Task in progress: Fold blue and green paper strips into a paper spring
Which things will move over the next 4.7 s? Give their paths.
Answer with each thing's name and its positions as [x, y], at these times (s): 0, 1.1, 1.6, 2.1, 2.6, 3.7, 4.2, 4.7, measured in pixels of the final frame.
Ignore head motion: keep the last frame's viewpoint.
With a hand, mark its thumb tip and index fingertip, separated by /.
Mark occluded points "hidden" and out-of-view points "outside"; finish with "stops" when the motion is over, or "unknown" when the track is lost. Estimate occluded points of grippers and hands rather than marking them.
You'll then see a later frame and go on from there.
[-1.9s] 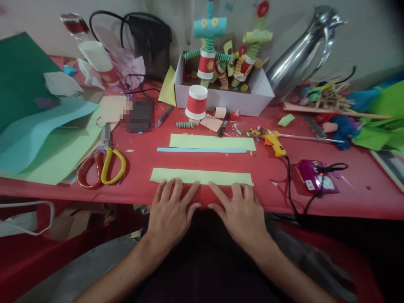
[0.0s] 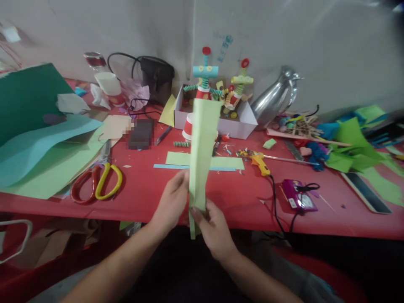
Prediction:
light green paper strip: [200, 168] [186, 185] [183, 185] [187, 183] [186, 183] [183, 182] [179, 181] [182, 183]
left hand: [195, 176]/[200, 177] [178, 184]/[192, 178] [186, 195]/[193, 191] [187, 187]/[186, 187] [185, 182]/[181, 186] [183, 184]/[198, 183] [190, 192]/[200, 188] [196, 191]/[193, 194]
right hand: [192, 206]/[191, 205] [218, 183]/[213, 181] [220, 195]/[214, 190] [222, 187]/[218, 189] [220, 186]/[221, 189] [226, 188]/[215, 182] [222, 193]/[213, 187] [219, 190]/[214, 189]

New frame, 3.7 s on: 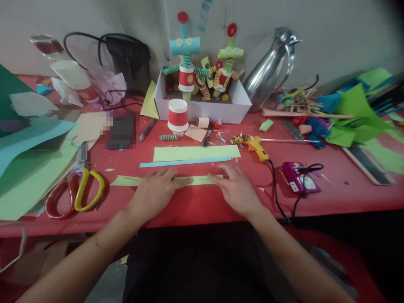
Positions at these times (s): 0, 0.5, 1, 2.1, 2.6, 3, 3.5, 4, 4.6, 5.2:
light green paper strip: [174, 181] [169, 180] [173, 182] [173, 177] [174, 176] [172, 179] [171, 182] [189, 186] [195, 182] [188, 189]
left hand: [174, 183]/[190, 180] [181, 191]/[193, 185] [188, 189]/[186, 192] [188, 176]/[187, 179] [188, 173]/[184, 180] [187, 176]/[186, 174] [188, 180]/[188, 183] [204, 180]/[208, 184] [195, 185]/[197, 186] [176, 201]/[186, 193]
right hand: [222, 181]/[208, 176] [218, 187]/[207, 182] [214, 184]/[208, 184] [215, 174]/[217, 179] [215, 175]/[220, 175] [216, 176]/[218, 178] [218, 180]/[216, 183] [222, 178]/[217, 177] [214, 182]/[208, 183] [203, 195]/[198, 192]

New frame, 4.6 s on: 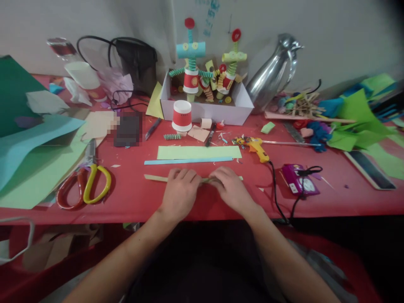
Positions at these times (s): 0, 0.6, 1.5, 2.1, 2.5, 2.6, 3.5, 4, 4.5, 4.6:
light green paper strip: [197, 179] [190, 186] [190, 192] [190, 192] [188, 192] stops
left hand: [196, 182]/[199, 184] [178, 197]/[188, 189] [159, 202]/[168, 201] [155, 211]/[164, 204] [172, 205]/[178, 199] [175, 205]/[179, 199] [139, 206]/[145, 203] [140, 206]/[143, 206] [139, 208]/[149, 204] [140, 212]/[153, 207]
right hand: [215, 180]/[209, 181] [204, 193]/[200, 189] [207, 198]/[195, 191] [200, 196]/[195, 195] [195, 198]/[190, 194] [196, 198]/[191, 194] [199, 199]/[191, 195] stops

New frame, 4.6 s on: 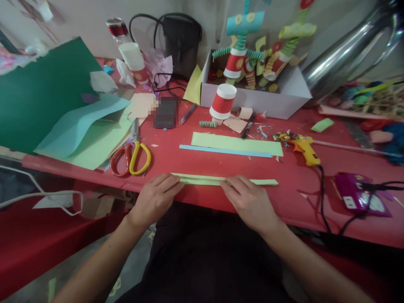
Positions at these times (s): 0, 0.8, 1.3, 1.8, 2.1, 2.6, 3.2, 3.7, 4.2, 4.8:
light green paper strip: [220, 180] [220, 180] [219, 179] [219, 177] [219, 178] [225, 179] [226, 185] [228, 184] [226, 183] [230, 173]
left hand: [175, 188]/[186, 186] [180, 189]/[190, 182] [184, 186]/[189, 182] [185, 174]/[186, 177] [186, 174]/[184, 174] [177, 173]/[181, 174] [176, 174]/[183, 174] [176, 174]/[176, 177] [177, 175]/[185, 177] [189, 165]/[196, 167]
right hand: [232, 189]/[223, 183] [230, 190]/[218, 180] [223, 182]/[221, 183] [225, 176]/[225, 180] [223, 176]/[225, 177] [206, 179]/[206, 179] [199, 178]/[199, 181] [198, 178]/[199, 178] [199, 177]/[197, 181] [211, 169]/[210, 172]

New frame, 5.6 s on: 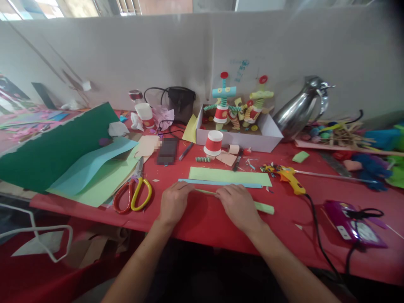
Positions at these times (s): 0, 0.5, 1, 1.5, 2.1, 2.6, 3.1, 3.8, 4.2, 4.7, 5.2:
left hand: [188, 190]/[196, 189] [187, 187]/[195, 186] [186, 187]/[193, 186] [185, 193]/[194, 191] [184, 200]/[192, 196] [185, 201]/[197, 197] [232, 197]/[242, 194] [233, 193]/[243, 194] [236, 190]/[245, 193] [242, 192]/[239, 196] [245, 190]/[241, 196]
right hand: [219, 195]/[219, 198] [226, 195]/[225, 193] [227, 195]/[227, 199] [236, 195]/[231, 196] [248, 198]/[238, 195] [245, 202]/[237, 198] [255, 200]/[246, 196] [263, 193]/[257, 194] [258, 192]/[256, 190] [256, 188]/[257, 187] [250, 190]/[249, 189]

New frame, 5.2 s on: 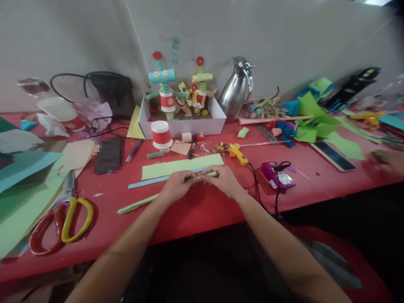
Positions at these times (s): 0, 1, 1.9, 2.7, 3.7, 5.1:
yellow hot glue gun: [237, 152] [237, 152] [231, 140] [235, 181] [234, 180] [230, 149]
right hand: [200, 178]/[201, 177] [206, 173]/[206, 172] [226, 154]/[229, 146] [232, 190]/[233, 179] [231, 188]/[236, 179] [224, 167]/[215, 165]

